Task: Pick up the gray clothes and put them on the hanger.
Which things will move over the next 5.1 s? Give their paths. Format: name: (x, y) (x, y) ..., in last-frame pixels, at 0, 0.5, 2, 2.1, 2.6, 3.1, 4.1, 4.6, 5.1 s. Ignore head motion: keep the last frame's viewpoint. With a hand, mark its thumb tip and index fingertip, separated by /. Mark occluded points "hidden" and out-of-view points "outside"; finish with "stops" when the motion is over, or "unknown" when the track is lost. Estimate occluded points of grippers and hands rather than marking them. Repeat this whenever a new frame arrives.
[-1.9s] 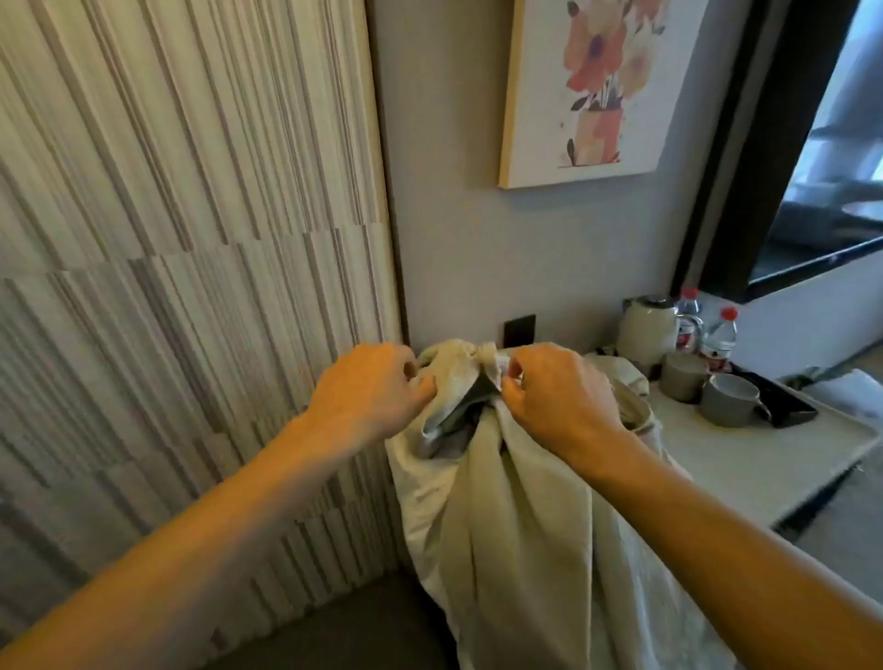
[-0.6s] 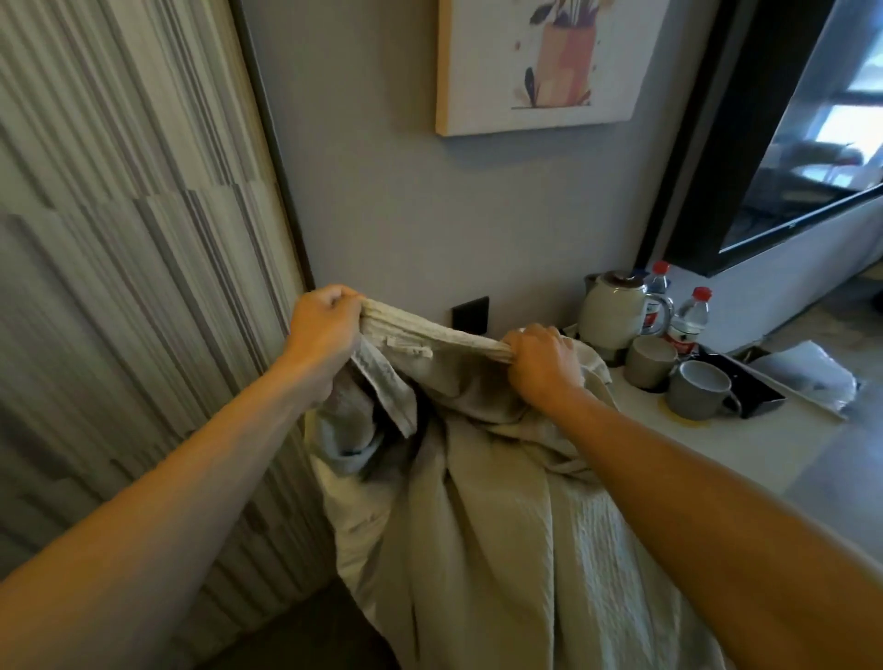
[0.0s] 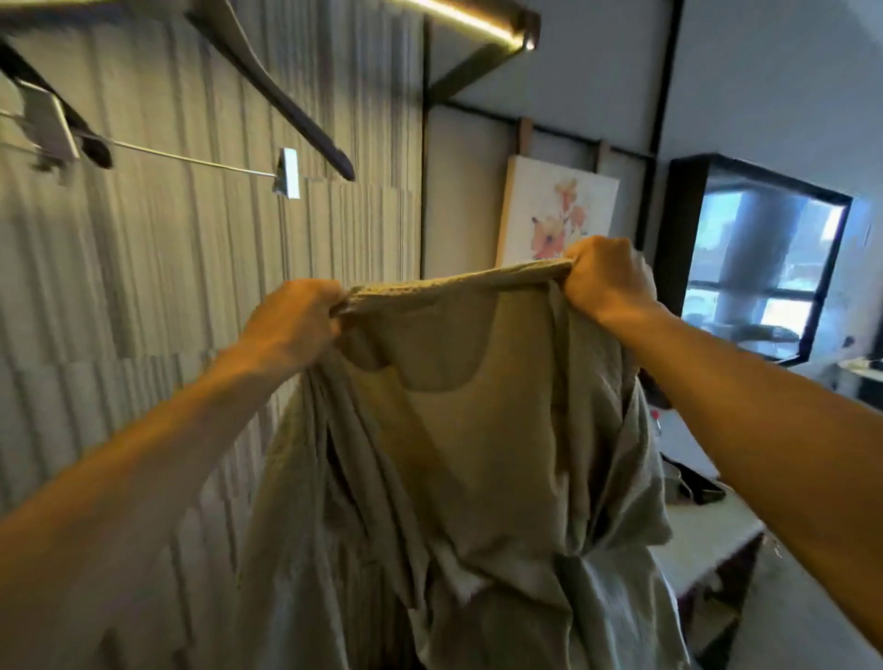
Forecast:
gray waffle bathrobe: (462, 470) (315, 472) outside outside outside outside outside outside outside
dark wooden clip hanger: (48, 97) (48, 97) outside outside outside (53, 567) outside outside outside
left hand: (340, 315)/(339, 324) (113, 234)/(137, 274) outside outside outside outside outside outside outside
right hand: (562, 253)/(563, 271) (415, 278)/(433, 279) outside outside outside outside outside outside outside

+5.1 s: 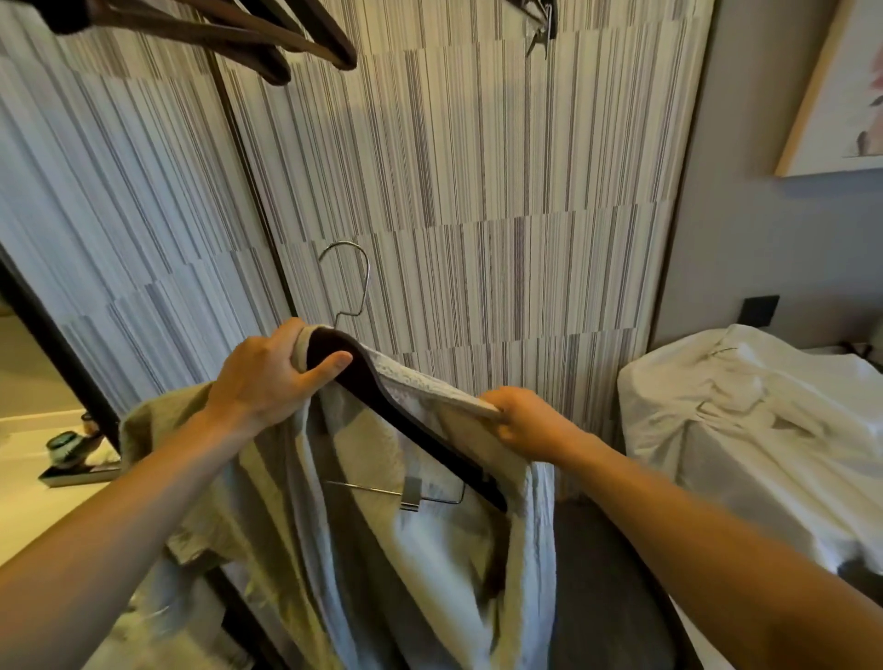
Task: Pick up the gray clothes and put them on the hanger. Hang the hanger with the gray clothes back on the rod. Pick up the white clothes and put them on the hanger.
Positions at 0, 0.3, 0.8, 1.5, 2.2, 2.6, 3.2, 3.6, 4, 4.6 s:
gray waffle bathrobe: (379, 532) (386, 507) (425, 442) (470, 269) (415, 71) (441, 96) stops
dark wooden clip hanger: (345, 359) (361, 345) (379, 295) (411, 42) outside outside outside stops
left hand: (345, 353)/(312, 350) (364, 340)/(315, 346) (374, 289)/(354, 289) (396, 85)/(394, 113) outside outside outside (683, 48)/(671, 49) (786, 359)/(777, 358) (734, 387)/(712, 376)
right hand: (482, 424)/(480, 432) (490, 365)/(493, 376) (433, 335)/(433, 307) (447, 110)/(459, 124) outside outside outside (657, 34)/(653, 45) (777, 352)/(762, 360) (790, 399)/(806, 377)

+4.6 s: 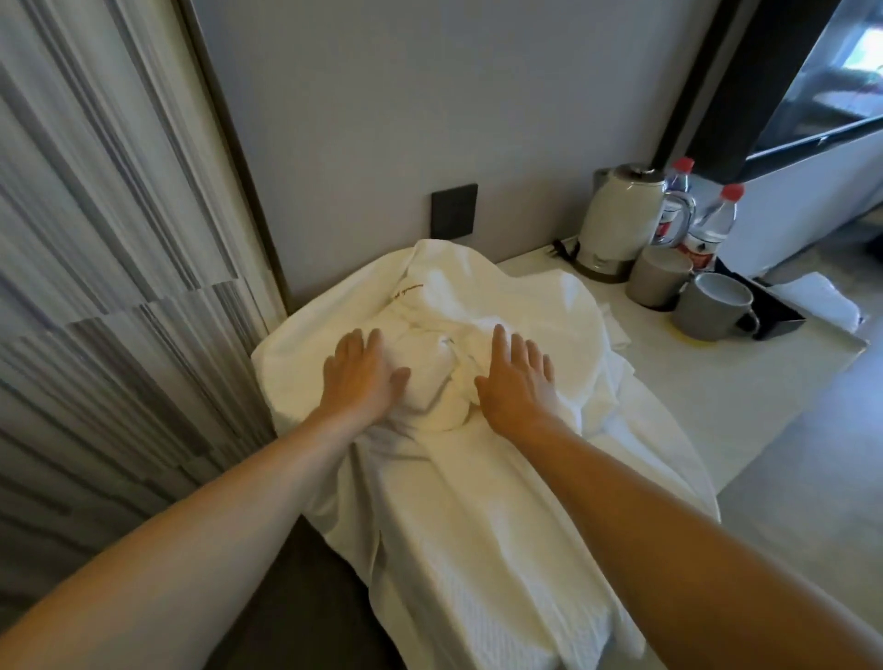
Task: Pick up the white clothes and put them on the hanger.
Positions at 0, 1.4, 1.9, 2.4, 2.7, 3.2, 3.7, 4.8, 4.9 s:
white bathrobe: (469, 428) (486, 481) hidden hidden hidden hidden hidden hidden hidden
left hand: (407, 370)/(380, 349) (227, 237)/(220, 224) unknown
right hand: (481, 378)/(503, 330) (635, 198)/(610, 225) unknown

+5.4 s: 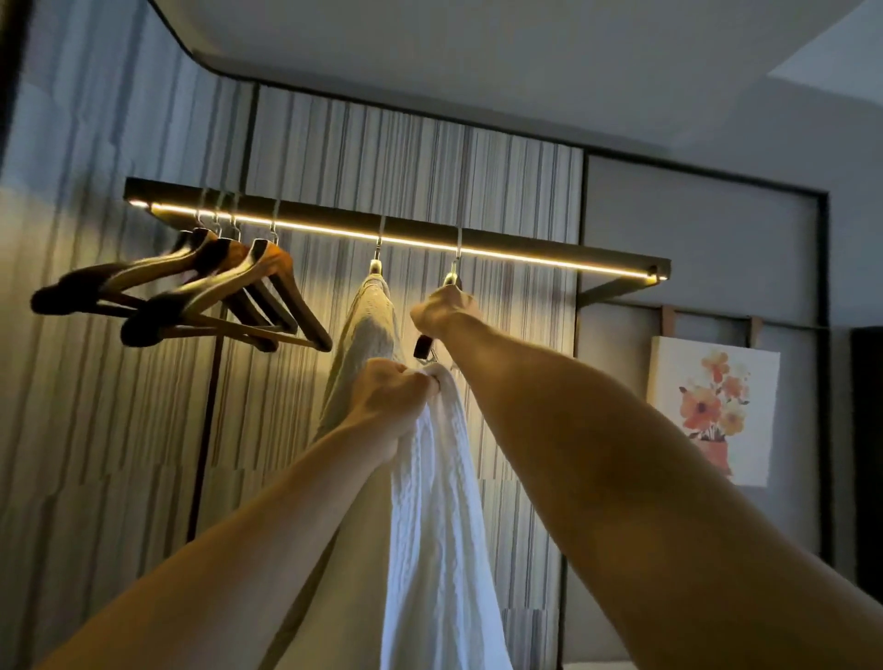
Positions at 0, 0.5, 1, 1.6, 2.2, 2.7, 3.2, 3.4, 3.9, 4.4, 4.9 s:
white bathrobe: (421, 546) (390, 520) (413, 631) outside outside outside outside outside outside outside outside
dark wooden clip hanger: (450, 287) (461, 280) (525, 352) outside outside outside outside outside outside outside outside
left hand: (440, 378)/(432, 396) (426, 382)/(407, 389) (452, 462)/(435, 479) outside outside outside outside outside outside outside outside
right hand: (422, 304)/(428, 316) (439, 302)/(443, 318) (537, 457)/(538, 448) outside outside outside outside outside outside outside outside

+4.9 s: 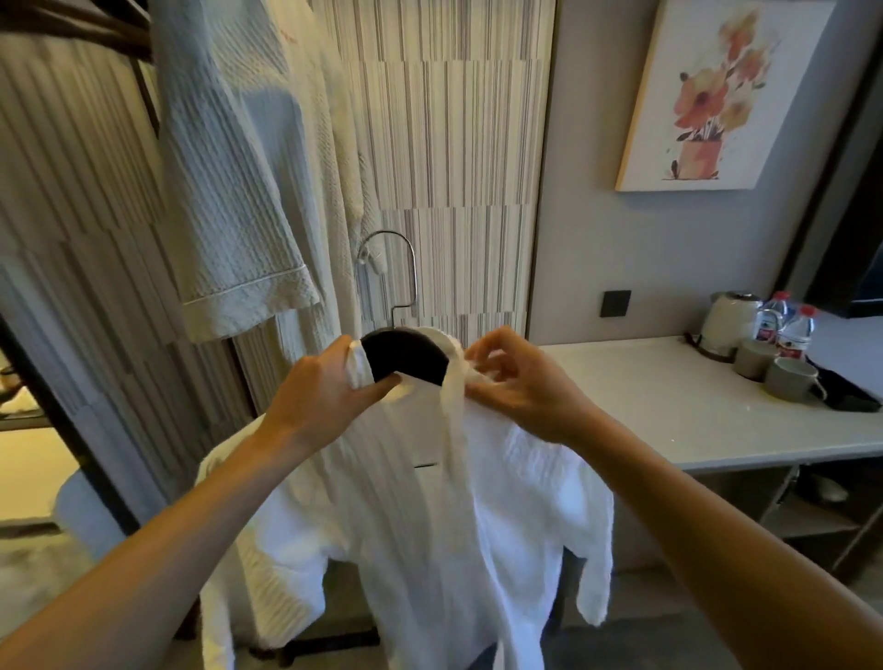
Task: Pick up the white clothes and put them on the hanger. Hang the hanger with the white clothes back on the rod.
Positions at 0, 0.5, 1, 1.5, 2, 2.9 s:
white bathrobe: (421, 511) (496, 429) (602, 344) (475, 153) (415, 91) (416, 171)
dark wooden clip hanger: (403, 352) (475, 228) (533, 127) outside outside outside
left hand: (405, 375)/(351, 369) (411, 285)/(386, 270) (489, 198)/(472, 192) (430, 21)/(451, 41) outside (395, 24)/(395, 39)
right hand: (462, 388)/(465, 361) (528, 302)/(540, 300) (585, 191)/(582, 209) (433, 31)/(429, 47) outside outside

